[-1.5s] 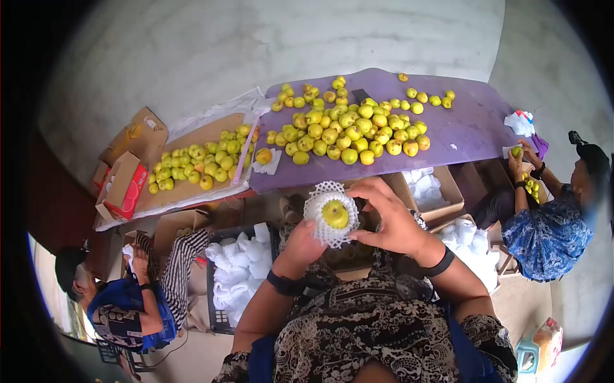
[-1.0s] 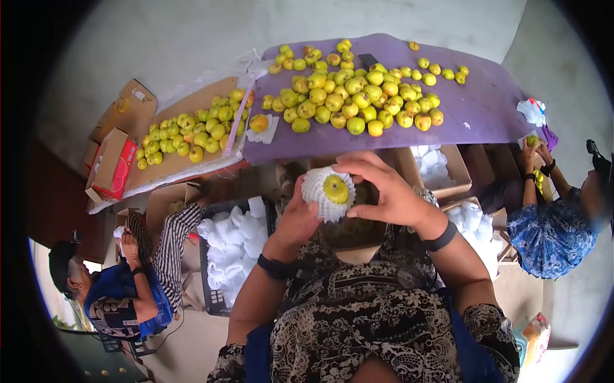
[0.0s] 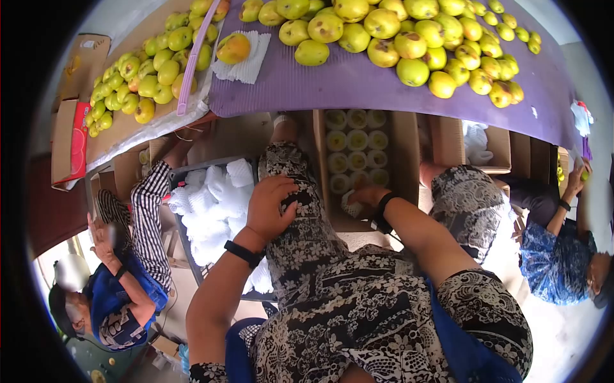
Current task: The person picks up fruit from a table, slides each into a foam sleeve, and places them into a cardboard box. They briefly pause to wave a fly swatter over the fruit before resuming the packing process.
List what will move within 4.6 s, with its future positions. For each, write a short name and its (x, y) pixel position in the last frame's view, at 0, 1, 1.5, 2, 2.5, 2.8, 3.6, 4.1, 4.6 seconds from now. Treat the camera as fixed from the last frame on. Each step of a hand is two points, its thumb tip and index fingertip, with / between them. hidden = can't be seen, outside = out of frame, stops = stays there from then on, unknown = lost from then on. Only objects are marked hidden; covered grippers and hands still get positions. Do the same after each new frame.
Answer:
white foam sleeve: (244, 61) (244, 61) (244, 61) (244, 61) (244, 61) (245, 57) (384, 166) (398, 187) (383, 161)
left hand: (292, 205)/(295, 189) (288, 196)/(293, 180) (292, 203)/(295, 189) (298, 206)/(293, 179) (238, 89)/(232, 84) (251, 75)/(236, 67) (356, 192)/(361, 166) (414, 210)/(415, 192) (380, 192)/(381, 181)
right hand: (348, 201)/(350, 196) (337, 201)/(339, 198) (335, 191)/(335, 186) (343, 190)/(339, 180) (357, 201)/(353, 190) (358, 206)/(354, 188) (389, 178)/(365, 163) (402, 205)/(383, 201) (403, 178)/(390, 190)

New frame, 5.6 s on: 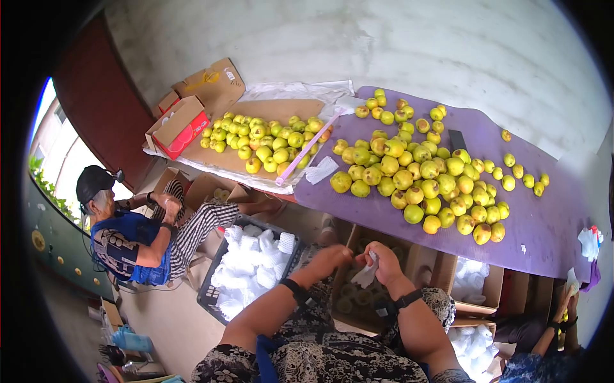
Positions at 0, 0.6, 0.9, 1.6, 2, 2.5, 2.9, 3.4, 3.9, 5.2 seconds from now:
white foam sleeve: (366, 273) (368, 273) (369, 273) (370, 274) (369, 276) (368, 278) (365, 259) (362, 261) hidden hidden
pink fly swatter with white head: (307, 147) (307, 147) (311, 145) (329, 144) (338, 157) (352, 156) (349, 143) (347, 143) (384, 132) (400, 160)
left hand: (347, 254)/(349, 248) (275, 180)/(278, 180) (281, 181)/(283, 180) (304, 188)/(306, 183) (328, 236)/(330, 225) (352, 265)/(353, 254) (353, 266)/(352, 255) (356, 267)/(355, 259) (360, 260)/(363, 255) (374, 287)/(365, 278)
right hand: (374, 245)/(368, 254) (366, 245)/(359, 254) (366, 245)/(359, 253) (366, 247)/(360, 254) (365, 249)/(359, 257) (360, 253)/(356, 258) (356, 257)/(357, 258) (353, 265)/(364, 255) (359, 260)/(368, 246) (364, 271)/(358, 265)

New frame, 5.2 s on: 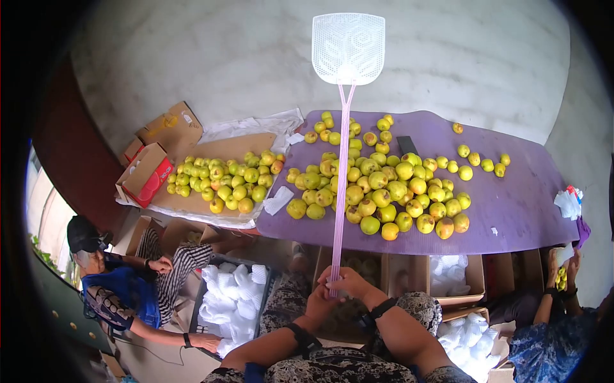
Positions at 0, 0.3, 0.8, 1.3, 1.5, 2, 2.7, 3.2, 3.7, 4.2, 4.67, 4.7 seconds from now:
white foam sleeve: hidden hidden hidden hidden hidden hidden hidden (339, 299) (344, 311) (338, 314) (339, 321) (338, 321)
pink fly swatter with white head: (342, 177) (322, 170) (316, 171) (306, 173) (305, 173) (304, 175) (333, 179) (331, 187) (363, 183) (383, 186) (361, 183) (359, 183)
left hand: (344, 300)/(334, 293) (347, 302)/(339, 289) (345, 300)/(338, 289) (348, 303)/(338, 288) (348, 302)/(339, 289) (347, 302)/(339, 289) (344, 302)/(338, 289) (342, 305)/(342, 297) (340, 318)/(337, 317) (337, 322)/(336, 324) stops
right hand: (329, 287)/(322, 282) (326, 287)/(322, 286) (324, 290)/(321, 290) (325, 291)/(322, 293) (325, 290)/(321, 293) (325, 291)/(321, 292) (324, 288)/(319, 286) (322, 290)/(317, 285) (342, 263)/(336, 258) (349, 262)/(342, 258) (342, 268)/(336, 264) (342, 268)/(335, 264)

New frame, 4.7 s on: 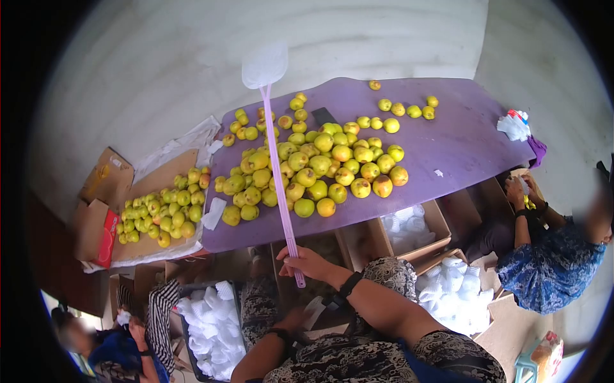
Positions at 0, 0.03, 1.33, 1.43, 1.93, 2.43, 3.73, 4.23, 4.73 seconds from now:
white foam sleeve: (314, 309) (314, 310) (314, 305) (299, 291) (264, 279) (216, 255) (270, 294) (235, 290) (255, 315)
pink fly swatter with white head: (276, 170) (274, 171) (269, 167) (264, 177) (239, 195) (203, 201) (206, 159) (225, 162) (234, 180)
left hand: (313, 311)/(314, 313) (314, 312)/(314, 313) (318, 316)/(319, 308) (310, 302)/(313, 298) (275, 284)/(274, 277) (223, 260)/(223, 259) (274, 294)/(275, 282) (243, 298)/(244, 290) (262, 326)/(260, 316)
right hand: (287, 260)/(280, 258) (286, 261)/(279, 259) (293, 250)/(292, 243) (288, 255)/(282, 251) (268, 262)/(260, 255) (272, 276)/(268, 268) (270, 277)/(260, 257) (318, 280)/(299, 276) (326, 289)/(306, 288)

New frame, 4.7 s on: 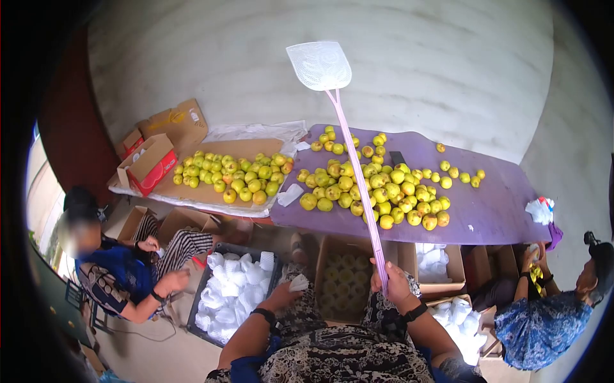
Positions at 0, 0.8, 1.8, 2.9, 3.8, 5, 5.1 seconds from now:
pink fly swatter with white head: (357, 168) (394, 166) (383, 138) (555, 173) (497, 105) (351, 132) (337, 148)
right hand: (389, 262)/(372, 260) (405, 255)/(389, 252) (417, 198)/(419, 185) (517, 185)/(542, 178) (464, 199)/(480, 183) (383, 225)/(386, 209) (373, 227)/(373, 214)

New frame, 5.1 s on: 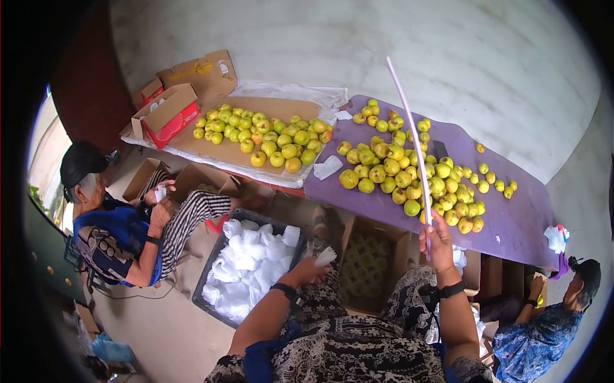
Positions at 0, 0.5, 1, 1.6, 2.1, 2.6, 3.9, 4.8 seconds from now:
white foam sleeve: (325, 258) (333, 254) (357, 254) (308, 195) (389, 277) (411, 291) (409, 289) (410, 269)
pink fly swatter with white head: (414, 134) (376, 161) (361, 176) (317, 151) (318, 162) stops
left hand: (329, 268)/(329, 268) (338, 266)/(341, 263) (364, 269)/(365, 258) (316, 207)/(315, 195) (389, 287)/(392, 280) (406, 292)/(410, 291) (395, 309)/(402, 297) (388, 275)/(390, 270)
right hand: (429, 228)/(429, 212) (398, 241)/(392, 227) (365, 246)/(362, 228) (380, 268)/(373, 260) (391, 282)/(386, 269) (411, 296)/(408, 276) (415, 293)/(406, 299) (423, 281)/(432, 272)

